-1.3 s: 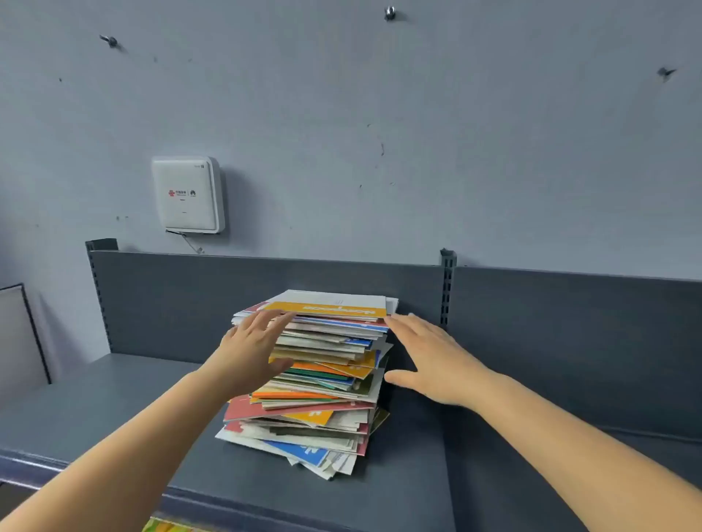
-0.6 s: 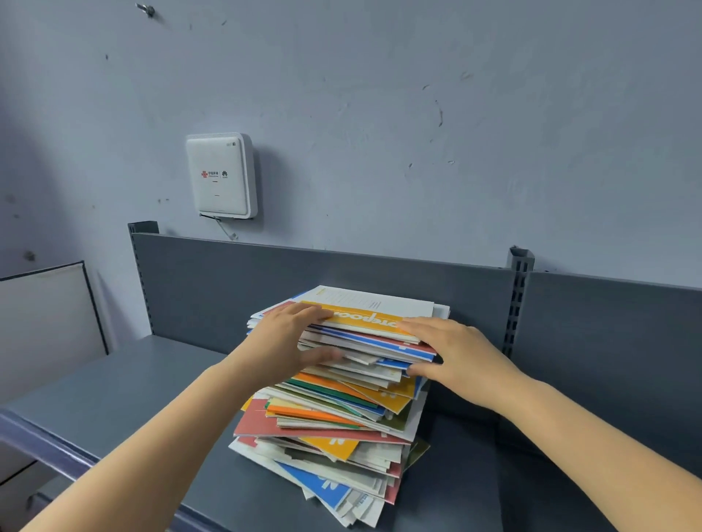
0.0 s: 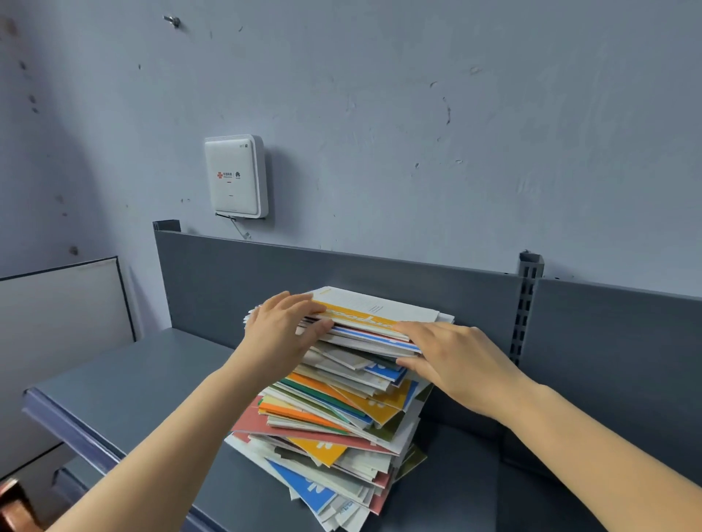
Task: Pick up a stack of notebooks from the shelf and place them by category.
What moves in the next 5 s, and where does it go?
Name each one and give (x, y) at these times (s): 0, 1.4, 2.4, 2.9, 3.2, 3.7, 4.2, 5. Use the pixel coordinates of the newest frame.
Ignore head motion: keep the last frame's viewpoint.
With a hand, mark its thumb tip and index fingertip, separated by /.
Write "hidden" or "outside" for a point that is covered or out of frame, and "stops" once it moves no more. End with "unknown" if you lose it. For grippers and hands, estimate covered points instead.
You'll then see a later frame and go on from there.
medium yellow-striped notebooks: (367, 312) (387, 378) outside outside outside outside outside outside
large red and blue notebooks: hidden (432, 490) outside outside outside outside outside outside
left hand: (329, 318)/(326, 306) (379, 415)/(374, 382) outside outside/(701, 529) outside outside outside outside
right hand: (394, 357)/(389, 315) (463, 399)/(461, 417) outside outside outside outside outside outside

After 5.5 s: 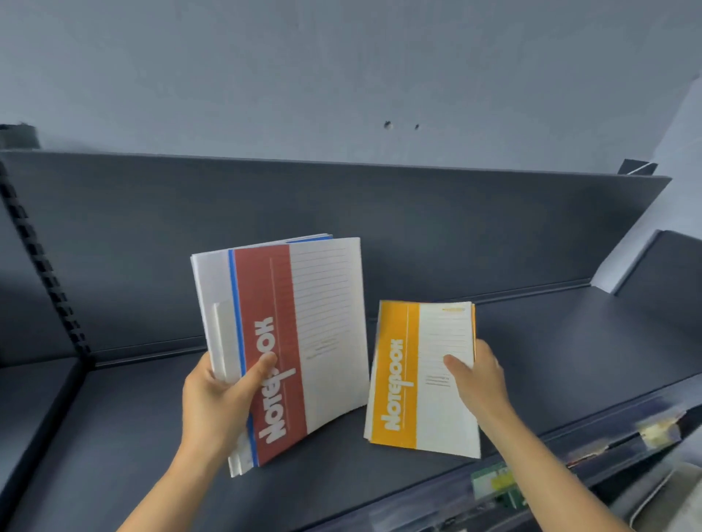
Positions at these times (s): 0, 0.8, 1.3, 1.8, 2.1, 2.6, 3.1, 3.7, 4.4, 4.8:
medium yellow-striped notebooks: (424, 377) (464, 361) (478, 360) stops
large red and blue notebooks: (302, 346) (364, 339) (371, 346) (389, 357) (364, 372) (350, 350) (385, 325) (570, 341) stops
medium yellow and gray notebooks: hidden (317, 326) (298, 334) (285, 380) (281, 405) (331, 439) (365, 419) (489, 326) (520, 324) (487, 335)
large blue-striped notebook: (214, 280) (301, 271) (284, 285) (261, 281) (260, 306) (269, 309) (317, 272) (457, 250) (494, 258) (446, 280)
left hand: (274, 361)/(259, 349) (357, 345)/(342, 334) (335, 345)/(325, 339) (256, 344)/(254, 354) (284, 367)/(261, 370) (295, 357)/(291, 365) (338, 328)/(331, 335) (461, 299)/(445, 304) (502, 297)/(486, 307) (454, 304)/(454, 316)
right hand: (448, 355)/(453, 345) (467, 334)/(473, 316) (412, 328)/(410, 329) (426, 336)/(419, 334) (399, 346)/(395, 349) (394, 330)/(389, 335) (432, 319)/(425, 320) (592, 314)/(587, 319) (533, 319)/(533, 308) (504, 328)/(495, 325)

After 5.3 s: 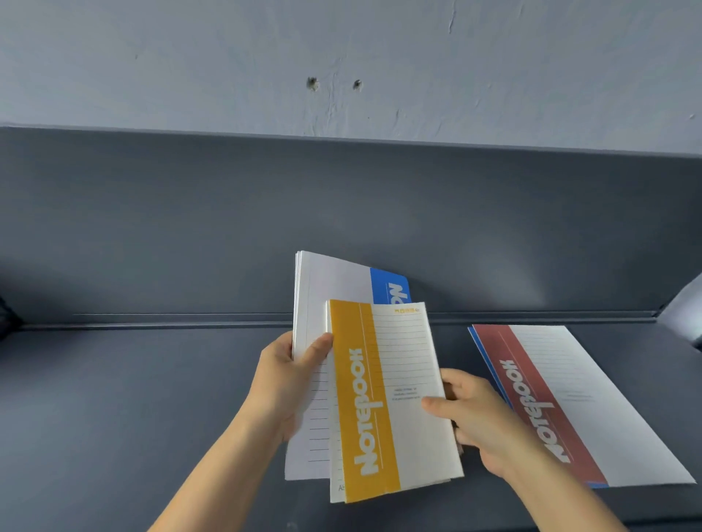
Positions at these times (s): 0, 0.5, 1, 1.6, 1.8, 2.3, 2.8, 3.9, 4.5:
medium yellow and gray notebooks: (393, 400) (378, 397) (403, 395) (389, 470) stops
large blue-striped notebook: (335, 287) (280, 343) (219, 368) (391, 360) (416, 364) (528, 369) (611, 391) (649, 379) (649, 379)
large gray and blue notebooks: hidden hidden hidden (308, 299) (323, 304) (379, 359) (413, 359) (517, 379) (546, 386)
large olive-green-striped notebook: hidden hidden hidden hidden hidden (318, 288) (362, 283) (425, 301) (448, 363)
left hand: (328, 329)/(329, 338) (269, 297)/(268, 313) (187, 324)/(194, 334) (322, 341)/(340, 325) (345, 352)/(349, 326) (350, 349)/(354, 328) (382, 343)/(386, 325) (450, 354)/(442, 328) (435, 336)/(437, 325)
right hand: (420, 398)/(413, 380) (402, 398)/(391, 396) (418, 371)/(430, 354) (430, 360)/(425, 350) (453, 369)/(449, 362) (571, 372)/(563, 368) (662, 387)/(647, 375) (559, 388)/(549, 378) (593, 394)/(578, 384)

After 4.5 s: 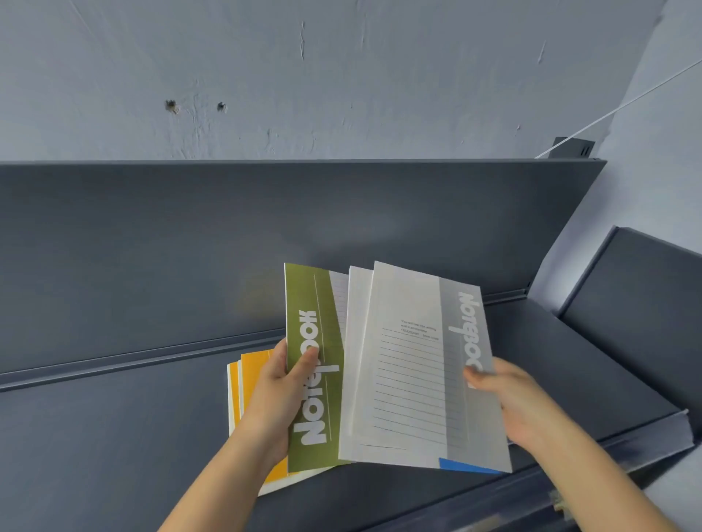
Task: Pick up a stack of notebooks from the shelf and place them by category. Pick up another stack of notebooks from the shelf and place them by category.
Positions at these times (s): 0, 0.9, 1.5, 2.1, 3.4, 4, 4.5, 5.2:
large gray and blue notebooks: (426, 371) (477, 396) (414, 452) (414, 452) hidden hidden hidden hidden
large olive-green-striped notebook: (320, 367) (387, 365) (445, 395) (442, 374) stops
left hand: (314, 343)/(318, 332) (359, 337)/(365, 328) (414, 386)/(400, 375) (358, 401)/(358, 383) unknown
right hand: (460, 370)/(449, 364) (473, 359)/(477, 352) (479, 379)/(481, 361) (396, 375)/(387, 345) unknown

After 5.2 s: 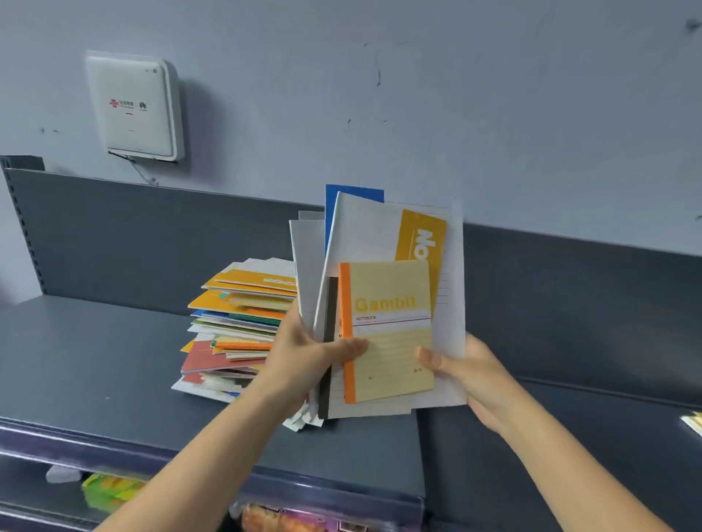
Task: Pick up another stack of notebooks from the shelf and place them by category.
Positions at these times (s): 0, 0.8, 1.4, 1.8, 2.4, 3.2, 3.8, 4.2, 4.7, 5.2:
large blue-striped notebook: (400, 236) (636, 348) (634, 361) (628, 360) (698, 418) outside outside stops
medium yellow-and-white notebooks: (384, 247) (612, 370) (614, 385) (620, 383) (604, 365) outside outside outside (681, 362) (690, 356)
small cream Gambit notebooks: (384, 331) (604, 432) (615, 441) (619, 442) (606, 432) outside outside outside (683, 430) (693, 427)
left hand: (367, 346)/(345, 305) (609, 438)/(588, 409) (624, 439)/(573, 377) (617, 431)/(586, 393) (615, 438)/(599, 411) outside outside outside outside/(685, 407) outside/(697, 401)
right hand: (413, 352)/(408, 323) (666, 455)/(661, 435) (663, 441)/(674, 412) (682, 427)/(672, 417) outside outside outside outside outside outside

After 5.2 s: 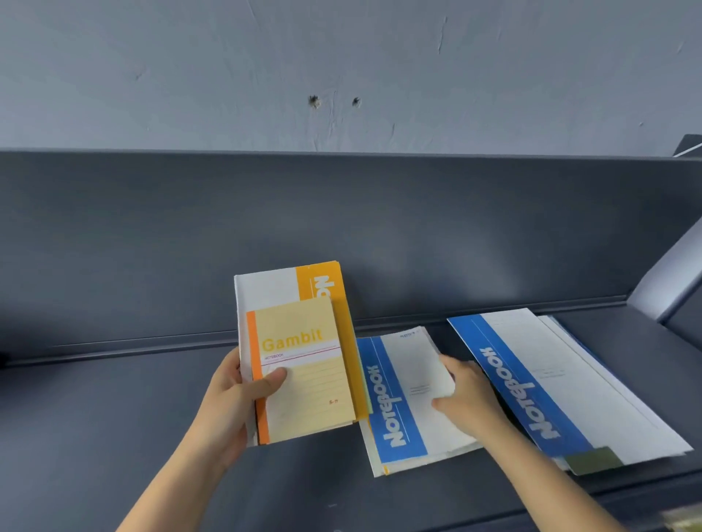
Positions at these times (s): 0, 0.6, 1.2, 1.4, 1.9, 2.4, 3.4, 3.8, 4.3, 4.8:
medium yellow-and-white notebooks: (296, 287) (300, 303) (279, 325) (282, 327) (301, 324) (404, 273) (270, 319) (297, 313) (325, 295) (415, 389)
small cream Gambit notebooks: (301, 371) (297, 379) (265, 386) (265, 387) (268, 385) (255, 382) (251, 384) (257, 383) (257, 383) (291, 360)
left hand: (287, 373)/(280, 345) (283, 384)/(271, 352) (258, 393)/(235, 347) (264, 389)/(239, 351) (265, 386)/(242, 351) (249, 380)/(232, 350) (244, 386)/(230, 354) (254, 388)/(239, 358) (257, 396)/(244, 369) (294, 370)/(278, 337)
right hand: (433, 398)/(433, 355) (343, 355)/(338, 361) (305, 340)/(299, 332) (310, 343)/(319, 312) (329, 331)/(332, 325) (445, 267)/(446, 258) (299, 314)/(283, 317) (325, 337)/(312, 330) (361, 314)/(357, 323) (450, 357)/(444, 363)

